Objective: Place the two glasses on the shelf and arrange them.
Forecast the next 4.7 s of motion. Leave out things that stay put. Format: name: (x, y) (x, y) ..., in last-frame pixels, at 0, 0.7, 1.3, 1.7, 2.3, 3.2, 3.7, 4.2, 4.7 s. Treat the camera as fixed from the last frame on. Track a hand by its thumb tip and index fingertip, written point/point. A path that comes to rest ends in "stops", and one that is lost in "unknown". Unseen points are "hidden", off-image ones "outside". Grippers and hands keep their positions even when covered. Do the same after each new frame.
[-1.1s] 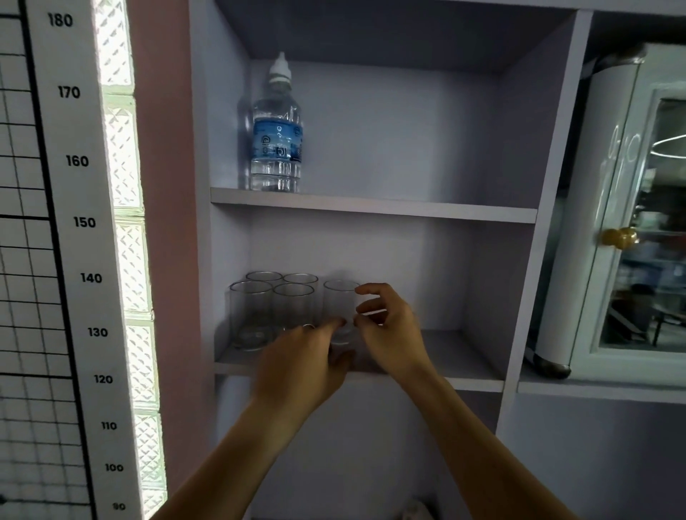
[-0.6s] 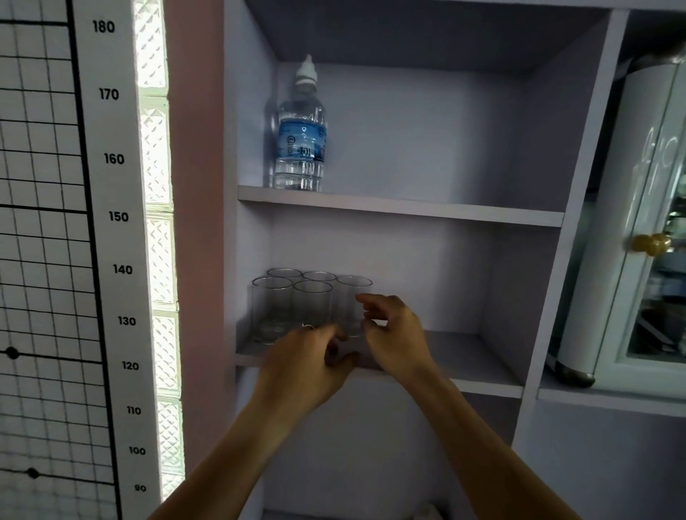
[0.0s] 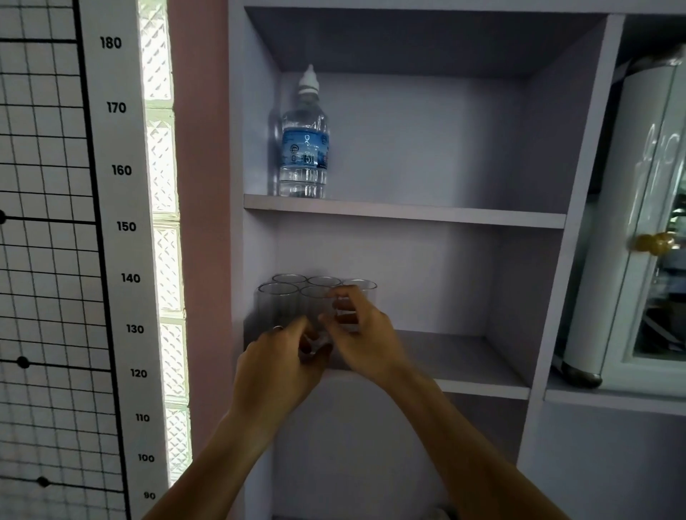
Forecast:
clear drinking glass: (318, 315) (395, 320) (395, 311) stops
clear drinking glass: (278, 311) (278, 311) (278, 311) (278, 311) (278, 312) (425, 321) (431, 311) (429, 311) (418, 310)
left hand: (333, 340)/(314, 338) (405, 334)/(387, 338) (403, 325)/(389, 316) (381, 339)/(367, 337) (288, 346)/(278, 329) (422, 340)/(413, 335) (430, 334)/(427, 314) (365, 325)/(359, 299) (352, 328)/(349, 290)
right hand: (323, 313)/(326, 296) (401, 318)/(407, 297) (404, 311)/(406, 292) (396, 307)/(401, 288) (284, 306)/(284, 301) (434, 320)/(430, 303) (437, 315)/(439, 289) (406, 326)/(418, 282) (387, 326)/(401, 282)

